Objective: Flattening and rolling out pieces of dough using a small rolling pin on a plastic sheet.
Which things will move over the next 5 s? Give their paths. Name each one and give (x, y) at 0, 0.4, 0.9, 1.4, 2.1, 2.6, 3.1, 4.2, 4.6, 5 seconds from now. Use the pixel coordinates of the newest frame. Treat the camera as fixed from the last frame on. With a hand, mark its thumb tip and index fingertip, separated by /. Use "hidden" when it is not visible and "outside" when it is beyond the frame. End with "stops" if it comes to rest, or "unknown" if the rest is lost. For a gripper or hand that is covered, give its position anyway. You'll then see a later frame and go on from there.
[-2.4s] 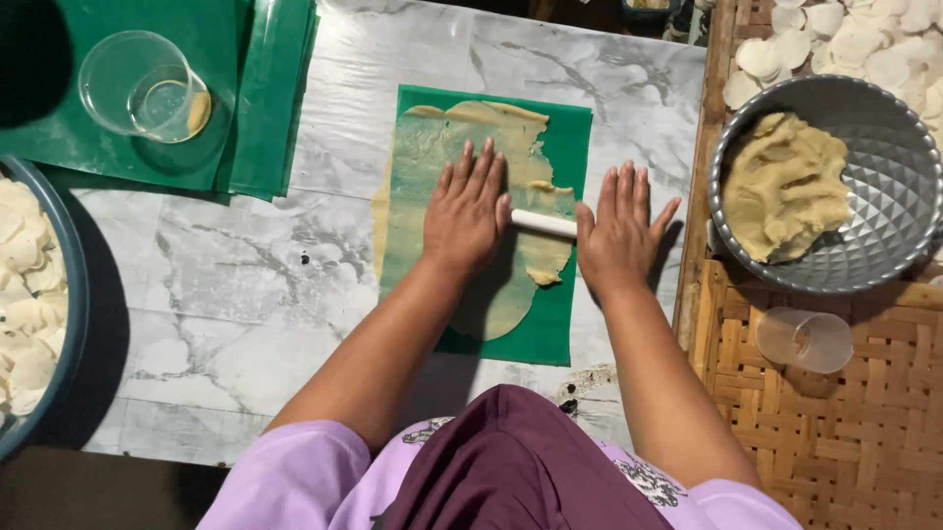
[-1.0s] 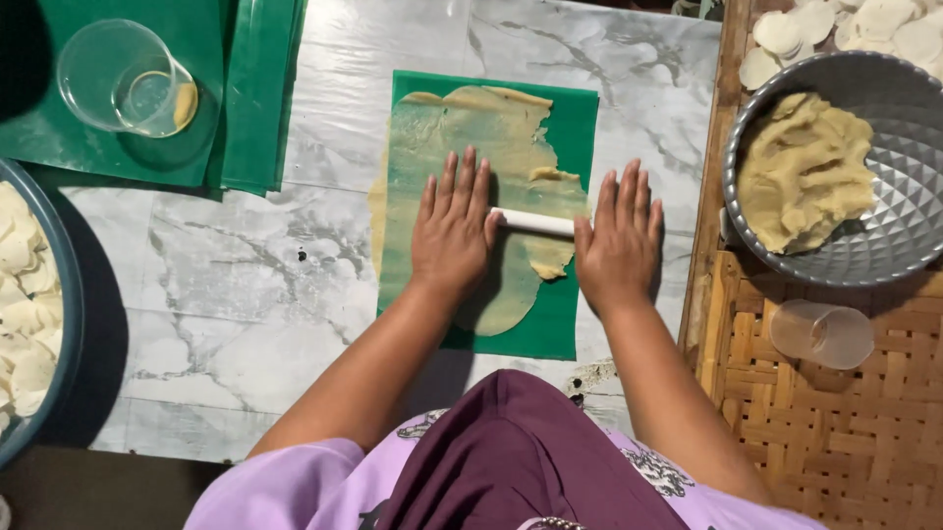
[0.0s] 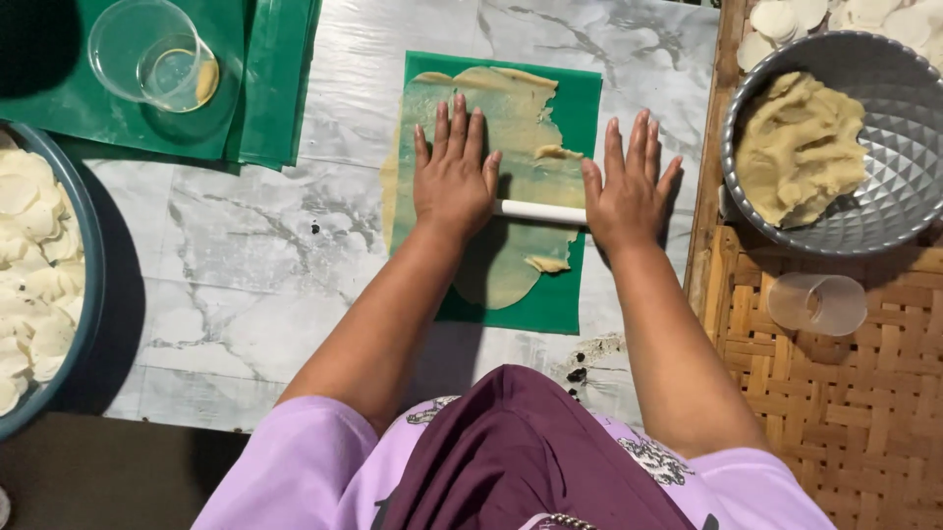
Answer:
white rolling pin: (541, 212) (536, 244) (535, 236) (531, 223) (515, 268) (508, 200) (522, 144) (514, 123) (502, 141) (509, 85)
left hand: (497, 155)/(477, 109) (496, 205)/(481, 160) (499, 180)/(482, 134) (491, 161)/(472, 109) (453, 264)/(461, 250) (483, 179)/(464, 135) (497, 51)/outside (482, 90)/(470, 46) (469, 139)/(457, 89) (473, 10)/outside
right hand: (587, 161)/(613, 120) (578, 261)/(576, 241) (567, 218)/(592, 176) (569, 179)/(591, 135) (578, 281)/(565, 255) (535, 188)/(579, 145) (571, 57)/(602, 24) (540, 101)/(581, 62) (527, 151)/(568, 102) (538, 18)/outside

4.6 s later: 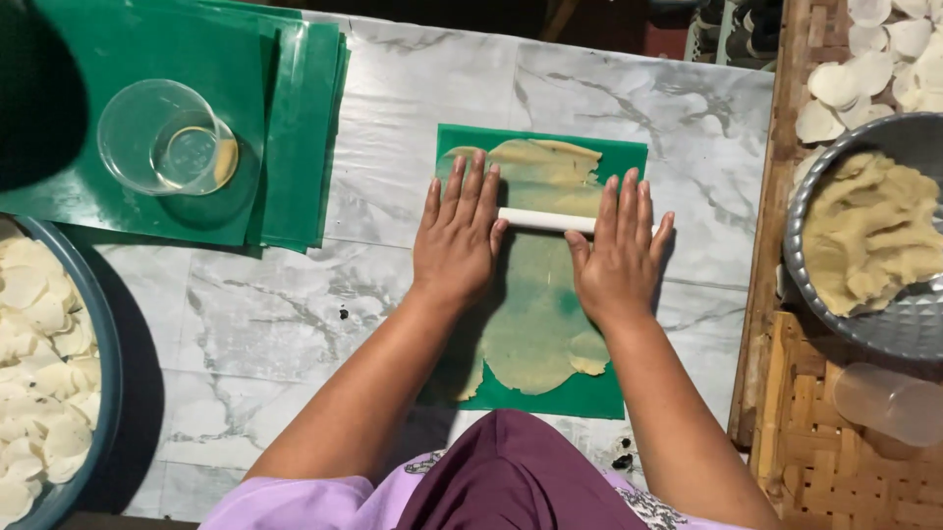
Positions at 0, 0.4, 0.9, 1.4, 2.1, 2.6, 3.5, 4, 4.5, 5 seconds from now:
white rolling pin: (542, 221) (545, 155) (546, 141) (513, 231) (494, 144) (490, 168) (488, 130) (494, 336) (487, 281) (480, 243)
left hand: (506, 218)/(494, 167) (508, 79)/(492, 24) (501, 149)/(499, 124) (447, 235)/(444, 201) (448, 65)/(432, 9) (445, 120)/(416, 65) (439, 64)/(436, 32) (438, 331)/(432, 295) (430, 231)/(415, 181) (417, 183)/(393, 130)
right hand: (569, 230)/(614, 181) (581, 90)/(613, 46) (594, 166)/(594, 138) (517, 254)/(545, 200) (515, 65)/(546, 11) (513, 126)/(554, 70) (534, 143)/(526, 121) (530, 346)/(516, 317) (515, 246)/(543, 199) (519, 229)/(555, 174)

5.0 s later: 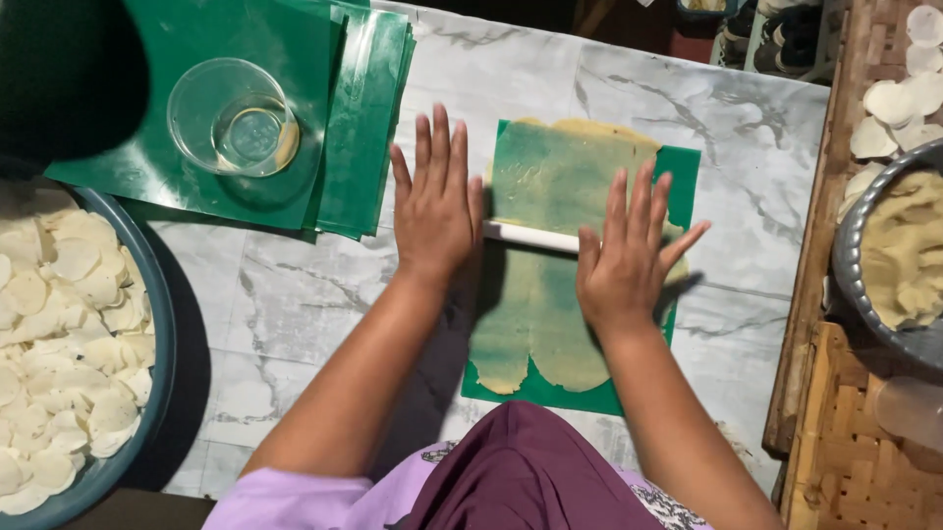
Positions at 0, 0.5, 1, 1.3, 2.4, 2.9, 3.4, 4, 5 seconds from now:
white rolling pin: (539, 238) (538, 197) (541, 175) (539, 149) (542, 134) (575, 293) (556, 323) (558, 350) (546, 415)
left hand: (479, 175)/(460, 122) (486, 127)/(466, 80) (483, 131)/(471, 78) (484, 72)/(466, 22) (469, 29)/(457, 16) (527, 199)/(505, 142) (507, 284)/(499, 230) (501, 289)/(478, 231) (484, 407)/(483, 367)
right hand: (581, 226)/(620, 174) (569, 158)/(600, 111) (569, 157)/(604, 109) (572, 95)/(597, 53) (582, 150)/(585, 129) (637, 247)/(646, 217) (605, 308)/(624, 262) (627, 304)/(661, 267) (593, 433)/(603, 400)

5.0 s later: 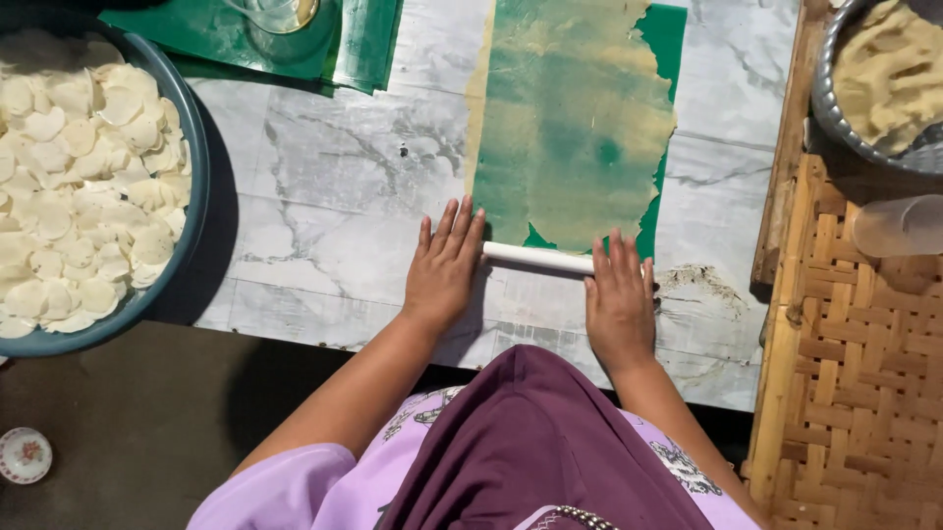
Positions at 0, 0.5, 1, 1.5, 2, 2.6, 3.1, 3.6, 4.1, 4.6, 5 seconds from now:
white rolling pin: (542, 259) (601, 201) (613, 133) (619, 119) (621, 104) (608, 134) (600, 153) (617, 111) (617, 82) (627, 51) (627, 43)
left hand: (485, 256)/(484, 213) (549, 215)/(548, 173) (571, 86)/(561, 37) (588, 104)/(575, 60) (589, 72)/(582, 25) (571, 149)/(572, 103) (563, 189)/(564, 138) (595, 89)/(588, 44) (592, 90)/(585, 38) (612, 13)/outside (605, 2)/outside
right hand: (587, 278)/(595, 241) (626, 243)/(654, 202) (644, 96)/(681, 48) (650, 118)/(689, 83) (658, 82)/(693, 42) (642, 157)/(685, 116) (635, 188)/(671, 150) (645, 101)/(688, 58) (638, 104)/(688, 62) (665, 19)/outside (667, 20)/outside

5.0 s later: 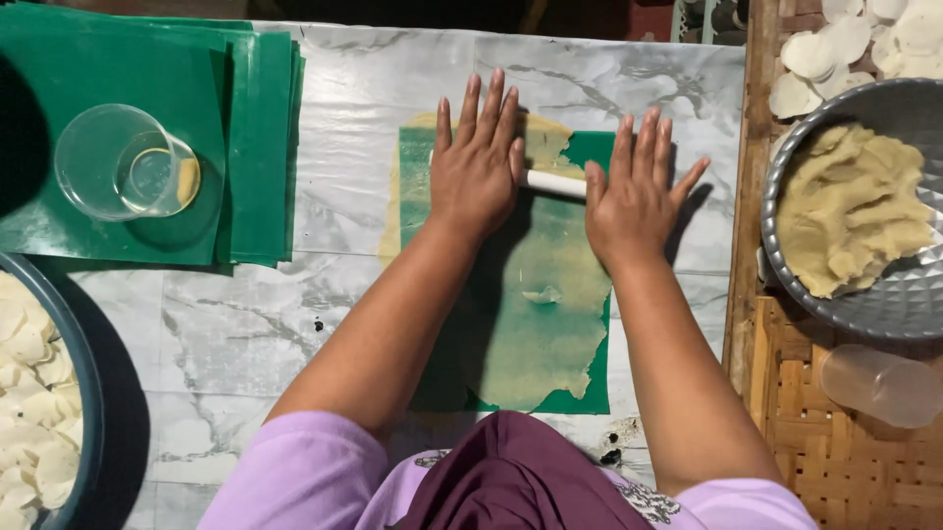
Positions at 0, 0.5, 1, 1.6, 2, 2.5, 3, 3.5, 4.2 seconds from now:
white rolling pin: (551, 181) (549, 179) (550, 139) (548, 125) (559, 189) (525, 287) (520, 279) (492, 347) (446, 275)
left hand: (520, 142)/(515, 88) (517, 157)/(496, 112) (520, 68)/(496, 9) (512, 45)/(488, 16) (482, 96)/(478, 49) (477, 224)/(447, 168) (474, 222)/(448, 169) (429, 351)/(431, 340) (394, 230)/(368, 177)
right hand: (590, 160)/(628, 115) (550, 176)/(587, 129) (561, 79)/(595, 29) (569, 92)/(598, 87) (620, 212)/(612, 192) (553, 243)/(580, 192) (548, 231)/(585, 180) (548, 353)/(540, 332) (474, 234)/(499, 182)

